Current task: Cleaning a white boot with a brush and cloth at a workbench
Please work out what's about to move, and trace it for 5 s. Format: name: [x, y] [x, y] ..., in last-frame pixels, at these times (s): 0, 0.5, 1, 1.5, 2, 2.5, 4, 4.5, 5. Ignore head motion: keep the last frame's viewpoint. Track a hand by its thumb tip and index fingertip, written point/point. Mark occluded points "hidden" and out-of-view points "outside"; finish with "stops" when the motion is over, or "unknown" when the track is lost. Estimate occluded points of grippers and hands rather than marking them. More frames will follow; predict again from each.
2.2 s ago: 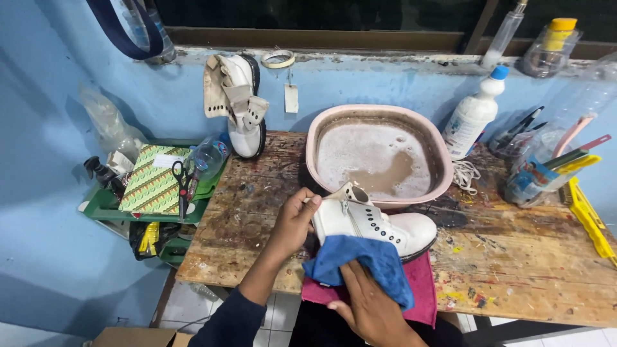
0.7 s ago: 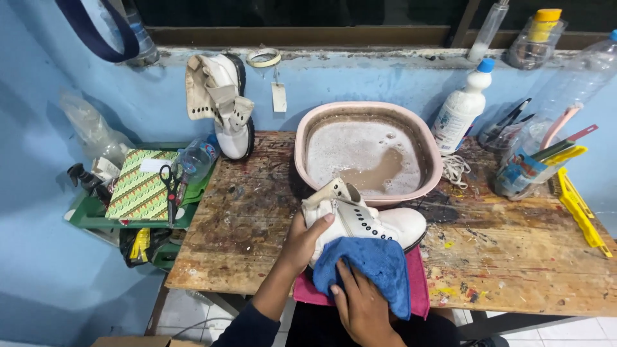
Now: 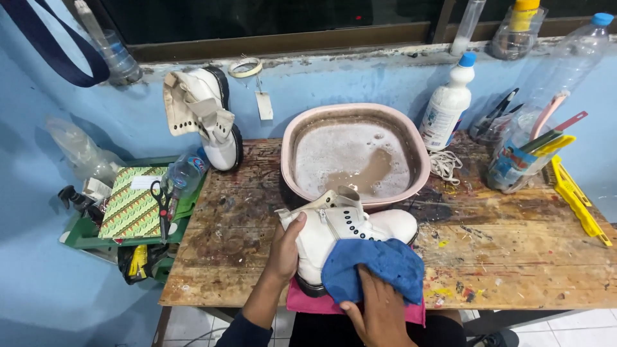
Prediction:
white boot with black sole: [342, 237] [342, 234] [344, 242] [345, 240] [345, 240] [343, 240] [343, 237] [369, 232] [366, 237]
blue cloth: [374, 268] [380, 259] [382, 274] [345, 290] [379, 283] [348, 297] [394, 282] [440, 263] [426, 263]
left hand: [303, 214]/[315, 202] [303, 216]/[316, 206] [300, 220]/[309, 209] [297, 217]/[311, 209] [298, 218]/[306, 211] [289, 225]/[303, 219] [296, 222]/[306, 216] [375, 234]/[355, 210] [363, 237]/[345, 225]
right hand: [341, 300]/[359, 261] [362, 288]/[366, 263] [352, 278]/[359, 274] [310, 304]/[312, 314] [350, 290]/[358, 306] [319, 297]/[322, 293] [357, 283]/[358, 286] [417, 248]/[408, 242] [395, 273]/[392, 278]

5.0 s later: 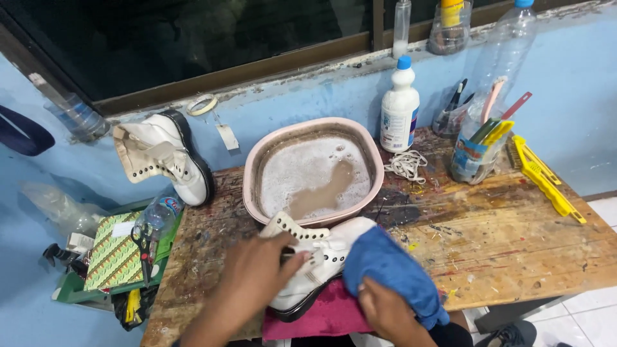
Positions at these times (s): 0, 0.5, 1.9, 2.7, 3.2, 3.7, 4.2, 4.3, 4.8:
white boot with black sole: [313, 258] [317, 263] [315, 256] [317, 257] [317, 263] [333, 260] [328, 260] stops
blue cloth: [393, 272] [393, 257] [409, 232] [410, 264] [385, 234] [427, 241] [403, 245] [404, 244] [466, 261]
left hand: [307, 259]/[293, 248] [316, 307]/[317, 296] [316, 290]/[308, 274] [316, 287]/[308, 275] [320, 302]/[316, 284] [322, 286]/[314, 275] [323, 282]/[315, 269] [318, 275]/[311, 263] [315, 273]/[309, 264]
right hand: [363, 287]/[363, 292] [368, 281]/[364, 268] [380, 247]/[388, 233] [380, 295]/[375, 287] [355, 244]/[354, 239] [399, 231]/[395, 218] [373, 256]/[369, 245] [380, 262]/[378, 256] [515, 253]/[516, 250]

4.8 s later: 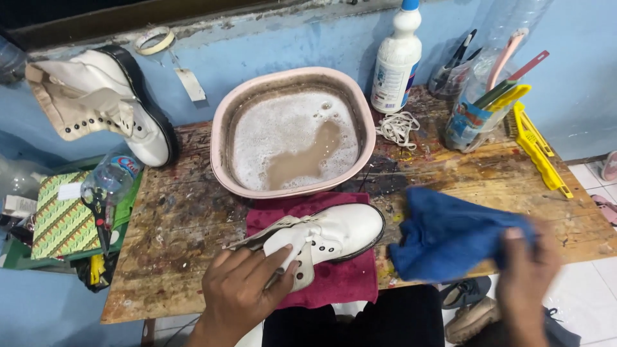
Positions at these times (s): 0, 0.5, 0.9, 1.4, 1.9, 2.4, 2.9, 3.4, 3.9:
white boot with black sole: [313, 241] [315, 243] [311, 247] [307, 255] [303, 263] [304, 255] [304, 251] [298, 249] [296, 245]
blue cloth: [455, 236] [445, 253] [440, 247] [429, 230] [403, 213] [402, 208] [385, 198] [369, 207] [375, 212]
right hand: [508, 231]/[509, 227] [435, 228]/[428, 220] [392, 218]/[391, 214] [388, 207]/[387, 211] [351, 238]/[356, 209] [354, 226]/[352, 204] [378, 219]/[368, 213] [373, 246]/[363, 243] [373, 242]/[361, 241]

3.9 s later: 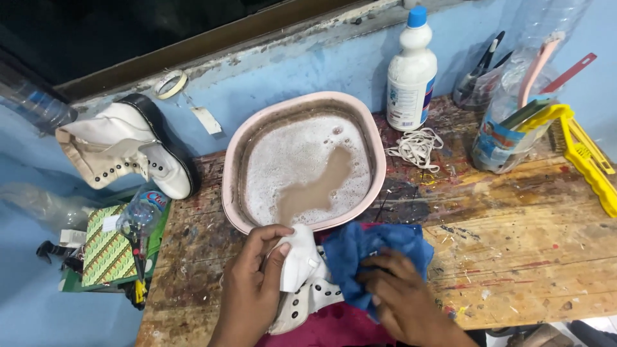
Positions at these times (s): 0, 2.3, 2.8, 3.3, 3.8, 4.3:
white boot with black sole: [307, 280] [318, 264] stops
blue cloth: [378, 258] [477, 346] [519, 323] [445, 308] [348, 280] [424, 305]
left hand: [284, 249]/[292, 236] outside outside outside outside outside

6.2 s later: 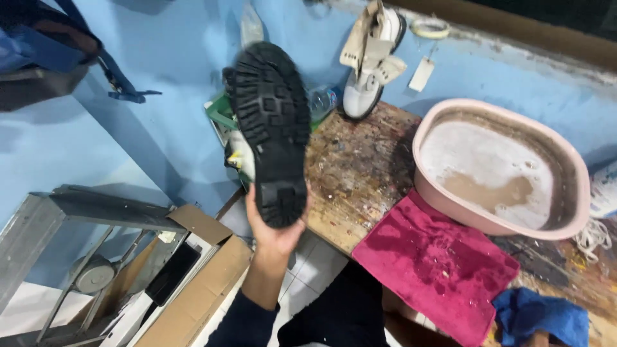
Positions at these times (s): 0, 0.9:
white boot with black sole: [270, 130] [291, 223]
blue cloth: [540, 318] [383, 237]
left hand: [254, 178]/[282, 176] [210, 203]/[257, 229]
right hand: [528, 337]/[521, 330] [353, 257]/[369, 206]

